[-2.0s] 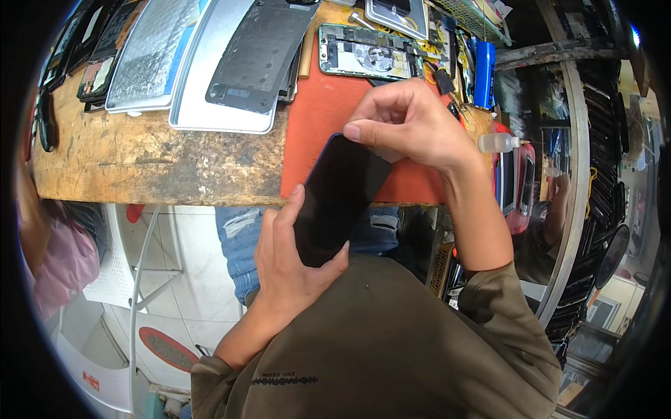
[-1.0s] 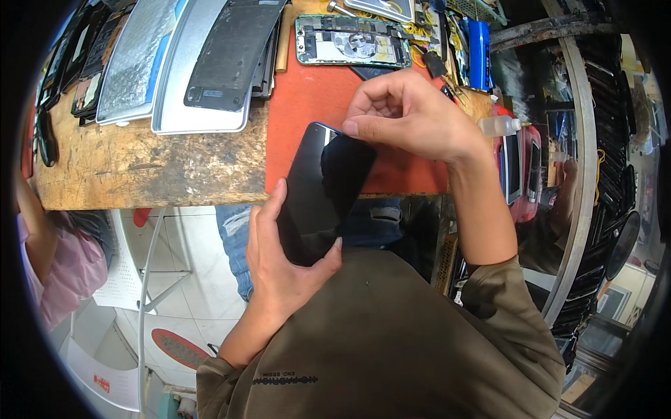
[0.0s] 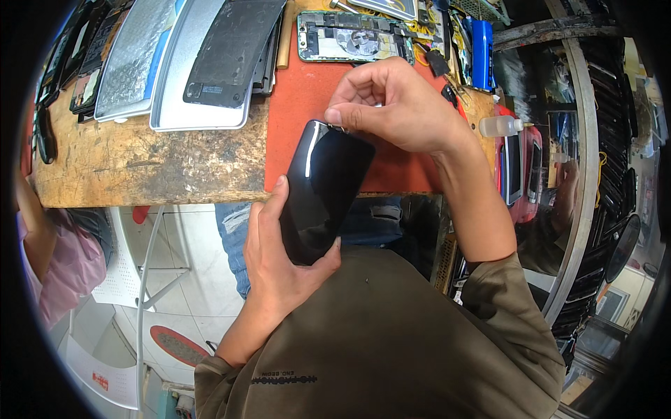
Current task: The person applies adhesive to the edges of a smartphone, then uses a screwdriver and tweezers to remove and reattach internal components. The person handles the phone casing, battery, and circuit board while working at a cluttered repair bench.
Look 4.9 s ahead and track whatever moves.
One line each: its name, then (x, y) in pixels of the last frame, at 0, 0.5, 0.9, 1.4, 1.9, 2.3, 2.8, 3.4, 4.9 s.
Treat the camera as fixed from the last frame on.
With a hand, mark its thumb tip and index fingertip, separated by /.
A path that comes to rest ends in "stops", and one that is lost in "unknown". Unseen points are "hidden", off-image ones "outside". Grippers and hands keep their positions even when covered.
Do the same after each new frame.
black smartphone with blue frame: (323, 192) (324, 192) (324, 192) (322, 192) (321, 194) (318, 191) (330, 186) (344, 189) (369, 97)
thin clear plastic sheet: (368, 144) (376, 146) (374, 148) (361, 140) (350, 135) (335, 122) hidden hidden hidden
left hand: (329, 244)/(280, 176) (329, 236)/(282, 174) (329, 237)/(284, 174) (327, 238)/(283, 173) (324, 240)/(280, 176) (321, 240)/(274, 178) (344, 245)/(276, 168) (355, 245)/(291, 165) (384, 127)/(380, 39)
right hand: (326, 117)/(328, 121) (331, 118)/(336, 124) (329, 122)/(334, 125) (319, 118)/(325, 122) (309, 121)/(316, 121) (295, 106)/(308, 107) (394, 153)/(372, 166) (388, 168)/(380, 173) (427, 163)/(451, 163)

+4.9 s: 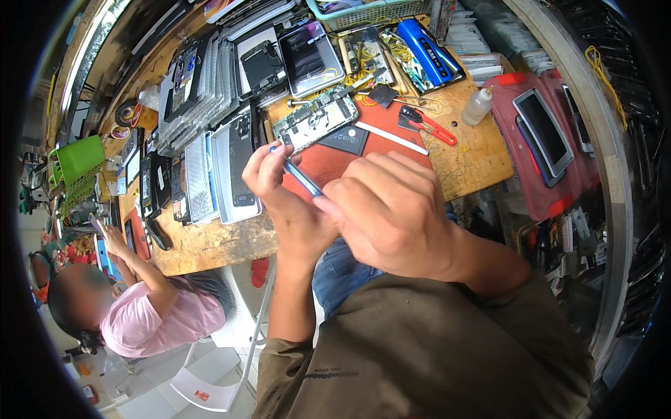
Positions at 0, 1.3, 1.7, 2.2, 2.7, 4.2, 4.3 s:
black smartphone with blue frame: (300, 176) (290, 193) (289, 192) (296, 200) (293, 202) (296, 236) (297, 236)
thin clear plastic sheet: hidden (318, 216) (315, 219) (315, 235) (314, 236) hidden hidden
clear needle-tip squeeze bottle: (477, 107) (477, 107) (477, 107) (477, 107) (477, 107) (427, 181) (415, 188)
left hand: (334, 182)/(278, 147) (312, 208)/(279, 176) (307, 210)/(273, 175) (305, 228)/(269, 203) (300, 231)/(265, 210) (301, 289)/(268, 277) (302, 287)/(269, 276)
right hand: (337, 202)/(341, 197) (337, 223)/(350, 225) (343, 235)/(356, 236) (329, 236)/(336, 224) (339, 240)/(337, 224) (443, 177)/(417, 150) (432, 189)/(403, 166)

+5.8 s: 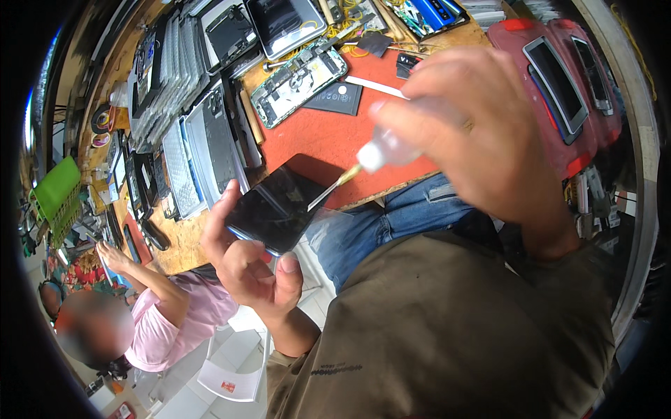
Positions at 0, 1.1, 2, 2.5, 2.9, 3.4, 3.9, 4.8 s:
black smartphone with blue frame: (281, 205) (294, 156) (291, 165) (288, 168) (290, 171) (292, 180) (314, 230) (309, 180)
thin clear plastic sheet: hidden (331, 160) (328, 170) (328, 178) (334, 176) (334, 179) (365, 249) (365, 191)
clear needle-tip squeeze bottle: (407, 138) (488, 57) stops
left hand: (291, 250)/(258, 248) (299, 156)/(262, 140) (303, 166)/(263, 149) (304, 167)/(261, 152) (302, 170)/(256, 152) (302, 184)/(258, 168) (351, 269)/(295, 286) (240, 154)/(274, 115)
right hand: (429, 140)/(399, 107) (338, 160)/(343, 151) (350, 172)/(365, 165) (358, 172)/(361, 167) (350, 171)/(359, 167) (361, 175)/(369, 173) (368, 219)/(361, 223) (344, 175)/(349, 175)

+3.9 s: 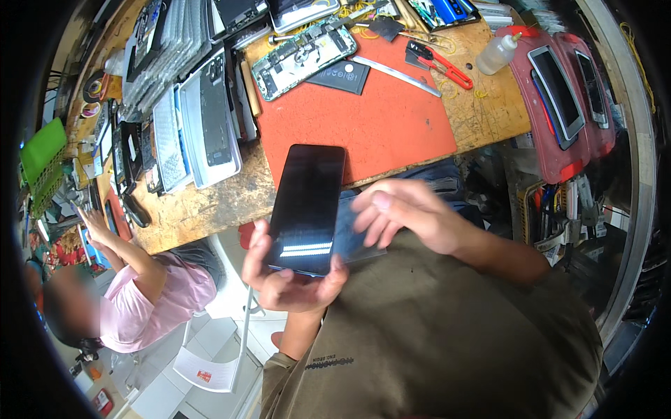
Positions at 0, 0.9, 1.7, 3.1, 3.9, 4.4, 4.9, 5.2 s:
black smartphone with blue frame: (307, 209) (305, 157) (311, 172) (318, 167) (321, 162) (320, 155) (341, 133) (335, 149)
thin clear plastic sheet: (360, 233) (363, 173) (371, 187) (379, 184) (359, 148) (375, 166) (376, 165) hidden
left hand: (342, 253)/(283, 268) (235, 123)/(275, 86) (220, 146)/(272, 100) (238, 137)/(285, 101) (247, 124)/(293, 94) (245, 116)/(293, 85) (323, 133)/(290, 78) (330, 219)/(282, 156)
right hand: (366, 200)/(356, 206) (342, 155)/(347, 156) (351, 165)/(365, 170) (354, 160)/(359, 161) (332, 116)/(338, 124) (351, 137)/(358, 142) (357, 173)/(357, 152) (335, 181)/(351, 173)

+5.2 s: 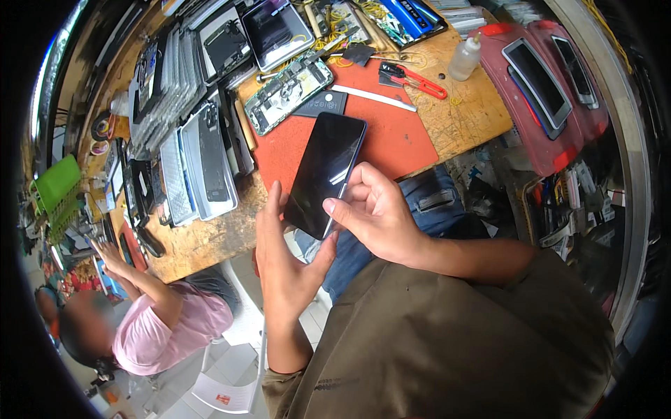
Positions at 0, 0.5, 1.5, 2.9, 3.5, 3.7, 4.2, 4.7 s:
black smartphone with blue frame: (325, 174) (316, 176) (288, 156) (286, 176) (351, 178) (350, 177) (317, 201) (309, 194)
thin clear plastic sheet: hidden hidden (338, 180) (338, 199) (399, 204) (399, 205) (347, 228) (340, 204)
clear needle-tip squeeze bottle: (464, 59) (464, 59) (464, 59) (407, 117) (470, 57) (455, 57) stops
left hand: (328, 239)/(277, 185) (314, 236)/(256, 177) (299, 180)/(247, 165) (306, 215)/(272, 194) (402, 220)/(365, 212) (400, 218)/(357, 215) (334, 269)/(281, 239) (326, 254)/(257, 223)
right hand: (328, 203)/(342, 194) (325, 201)/(331, 201) (475, 72)/(489, 43) (393, 150)/(371, 125) (452, 65)/(465, 39) (444, 71)/(464, 42) (361, 207)/(356, 230) (348, 173)/(349, 193)

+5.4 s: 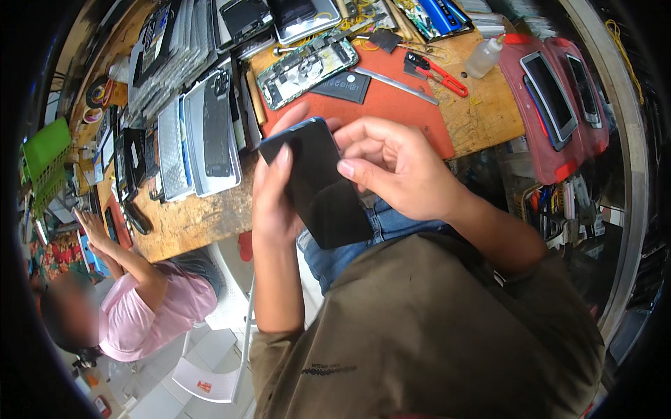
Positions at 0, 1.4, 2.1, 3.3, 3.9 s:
black smartphone with blue frame: (315, 182) (317, 158) (321, 159) stops
thin clear plastic sheet: hidden (361, 162) (358, 153) (356, 145) (360, 153)
left hand: (280, 153)/(292, 113) (294, 115)/(301, 99) (305, 118)/(310, 100) (312, 121)/(313, 105) (306, 120)/(313, 103)
right hand: (341, 162)/(338, 146) (343, 138)/(348, 142) (340, 131)/(342, 132) (333, 108)/(334, 117) (341, 125)/(348, 134)

